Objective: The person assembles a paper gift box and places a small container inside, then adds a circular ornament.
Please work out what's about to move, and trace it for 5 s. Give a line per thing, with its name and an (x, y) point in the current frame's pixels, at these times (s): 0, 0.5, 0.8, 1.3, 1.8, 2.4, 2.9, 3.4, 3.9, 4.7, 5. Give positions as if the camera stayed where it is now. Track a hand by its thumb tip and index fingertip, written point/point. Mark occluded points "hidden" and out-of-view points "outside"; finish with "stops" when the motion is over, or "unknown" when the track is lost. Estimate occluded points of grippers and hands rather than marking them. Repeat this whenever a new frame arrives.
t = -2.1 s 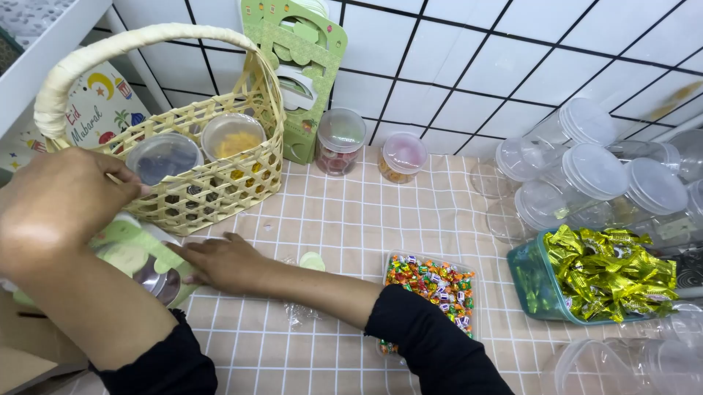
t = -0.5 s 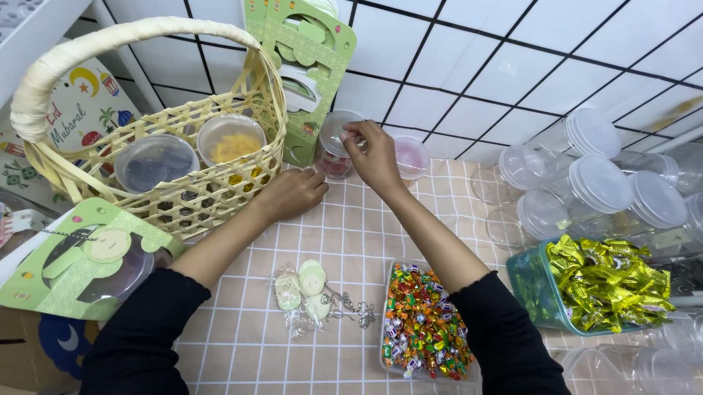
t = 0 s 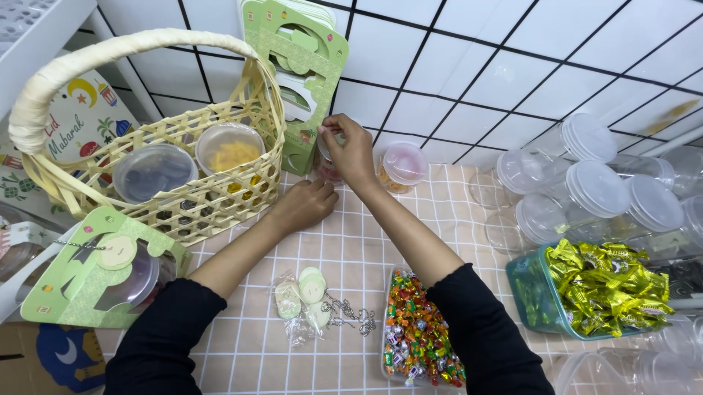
green foldable paper gift box with white inside: (299, 86) (291, 83) (297, 83) (411, 116) (472, 132) (430, 155) (452, 143) (402, 221) (398, 212) (401, 212) (410, 210)
left hand: (329, 201)/(328, 201) (323, 201)/(319, 202) (326, 198)/(321, 197) (350, 187)/(335, 155) (402, 166)/(401, 151) (408, 160)/(404, 163) (391, 159)/(391, 135) (382, 180)/(371, 154) (380, 187)/(376, 177) (378, 168)/(378, 157) (394, 194)/(373, 148)
right hand: (320, 127)/(323, 124) (311, 124)/(320, 118) (317, 120)/(325, 127) (435, 144)/(434, 144) (455, 157)/(463, 149) (429, 164)/(427, 170) (466, 153)/(441, 153) (490, 155)/(474, 148) (505, 153)/(494, 150) (415, 184)/(413, 164) (421, 175)/(413, 162)

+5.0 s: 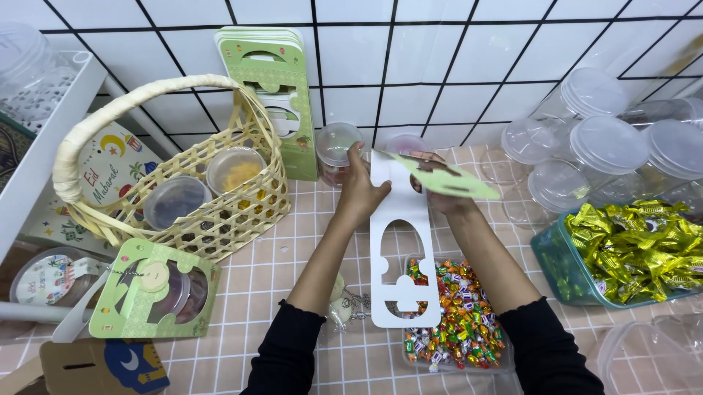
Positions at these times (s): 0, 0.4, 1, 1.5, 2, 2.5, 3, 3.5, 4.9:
green foldable paper gift box with white inside: (401, 200) (406, 192) (399, 182) (398, 186) (394, 213) stops
left hand: (390, 186)/(363, 146) (399, 188)/(389, 146) (365, 176)/(371, 141) (369, 177)/(359, 137) (363, 154)/(373, 152) (383, 159)/(390, 154) (393, 173)/(390, 171) (384, 168)/(381, 164) (367, 171)/(368, 160)
right hand: (417, 163)/(409, 152) (415, 153)/(416, 160) (419, 169)/(422, 150) (420, 176)/(418, 156) (403, 189)/(401, 176) (421, 157)/(413, 160) (425, 161)/(416, 163) (419, 163)/(415, 161) (451, 144)/(424, 142)

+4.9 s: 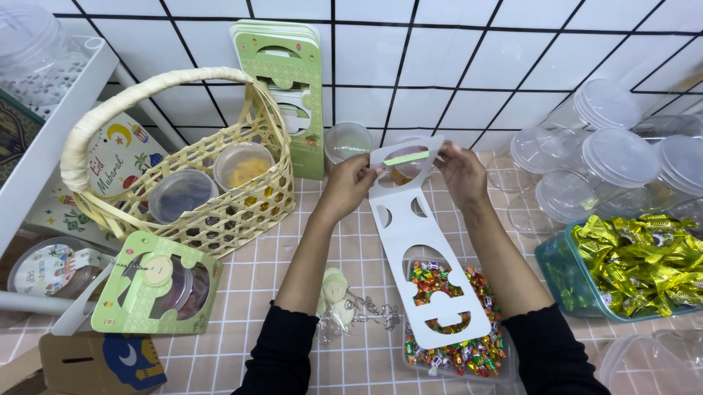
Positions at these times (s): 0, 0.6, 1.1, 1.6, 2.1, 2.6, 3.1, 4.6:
green foldable paper gift box with white inside: (402, 215) (390, 215) (390, 211) (400, 201) (395, 193) (400, 194) (401, 194) (397, 203)
small clear jar of green and red sweets: (347, 147) (347, 147) (347, 147) (347, 147) (347, 146) (351, 147) (355, 165) (389, 171)
small clear jar of pink and orange sweets: (411, 161) (435, 163) (466, 161) stops
left hand: (374, 172)/(375, 161) (354, 167)/(358, 163) (347, 168)/(356, 143) (356, 173)/(349, 146) (361, 169)/(350, 145) (375, 159)/(349, 130) (365, 185)/(335, 137) (409, 185)/(370, 144)
right hand: (459, 149)/(432, 145) (423, 172)/(448, 142) (410, 169)/(406, 161) (436, 153)/(446, 152) (403, 184)/(417, 147) (422, 190)/(411, 161) (418, 189)/(407, 180) (410, 191)/(410, 177)

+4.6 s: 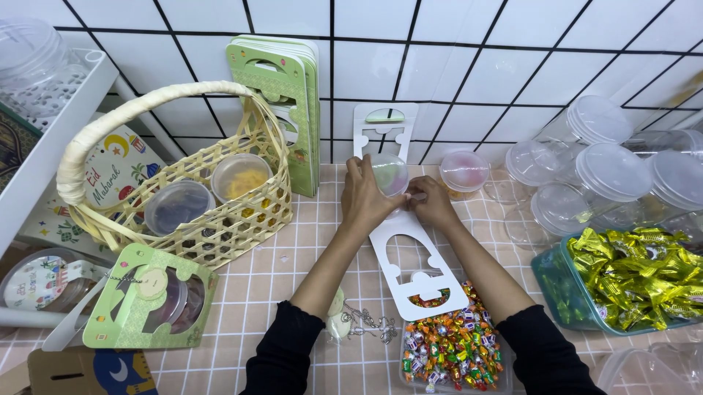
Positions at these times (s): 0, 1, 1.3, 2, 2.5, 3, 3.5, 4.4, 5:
green foldable paper gift box with white inside: (395, 214) (398, 214) (399, 214) (398, 216) (397, 216) (397, 202) (397, 190) (400, 194) (400, 195)
small clear jar of green and red sweets: (388, 182) (398, 184) (400, 186) (402, 201) stops
left hand: (408, 197)/(369, 156) (415, 196)/(377, 161) (416, 218)/(388, 173) (407, 275)/(426, 252) (413, 318)/(421, 296) (363, 227)/(379, 222) (387, 195)/(363, 136) (399, 177)/(396, 168) (396, 184)/(394, 174)
right hand: (409, 201)/(408, 188) (407, 198)/(408, 191) (408, 206)/(406, 193) (409, 206)/(410, 201) (408, 208)/(410, 201) (411, 200)/(409, 173) (422, 195)/(410, 178) (425, 171)/(412, 181) (418, 176)/(410, 171)

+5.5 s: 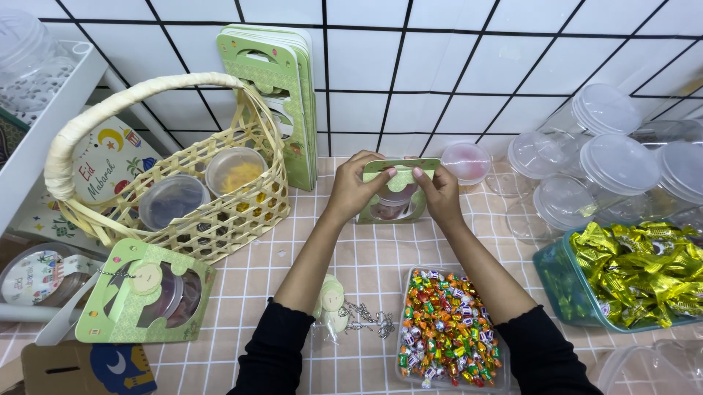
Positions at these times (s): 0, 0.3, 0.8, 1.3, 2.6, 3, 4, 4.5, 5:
left hand: (392, 174)/(391, 169) (393, 177)/(393, 168) (389, 175)/(390, 165) (373, 163)/(368, 162) (367, 161)/(363, 156) (367, 160)/(362, 156) (357, 167)/(360, 163) (349, 159)/(351, 157) (325, 151)/(329, 154)
right hand: (412, 167)/(408, 169) (410, 170)/(410, 164) (407, 175)/(408, 166) (410, 169)/(416, 163) (434, 171)/(427, 162) (445, 169)/(431, 158) (360, 229)/(356, 228) (362, 298)/(362, 296) (339, 289)/(333, 288)

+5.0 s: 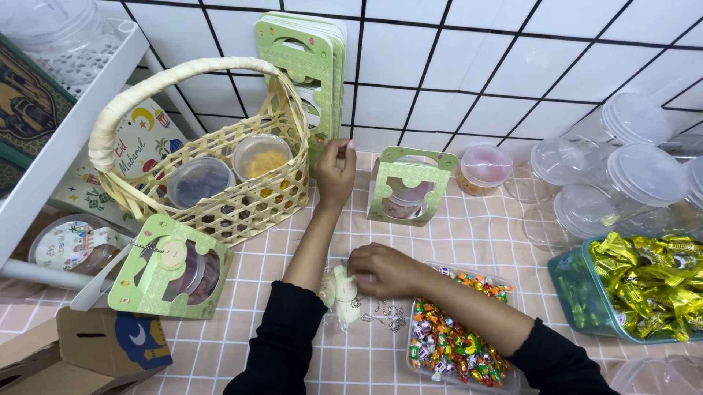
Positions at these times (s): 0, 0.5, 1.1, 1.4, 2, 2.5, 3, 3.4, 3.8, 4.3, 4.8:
round pale green paper tag: (345, 284) (346, 278) (401, 198) (403, 194) (397, 203) (400, 202) (400, 203) (411, 199) (406, 204) (402, 212) (394, 195)
round pale green paper tag: hidden hidden (402, 198) (403, 193) (397, 201) (399, 200) (399, 201) (397, 207) (355, 275) stops
left hand: (350, 144)/(354, 147) (354, 161)/(354, 163) (360, 154)/(367, 154) (401, 200)/(391, 180) (405, 217)/(395, 191) (405, 217)/(395, 192) (408, 219)/(400, 195) (406, 223)/(399, 195) (374, 270)/(376, 262) (395, 202)/(399, 203) (387, 190)/(397, 183)
right hand: (356, 280)/(350, 278) (354, 285)/(347, 281) (413, 198)/(411, 192) (412, 199)/(414, 192) (401, 212)/(407, 203) (405, 212)/(408, 198) (406, 210)/(408, 197) (418, 204)/(420, 190) (406, 213)/(413, 197) (397, 219)/(410, 197) (422, 203)/(420, 193)

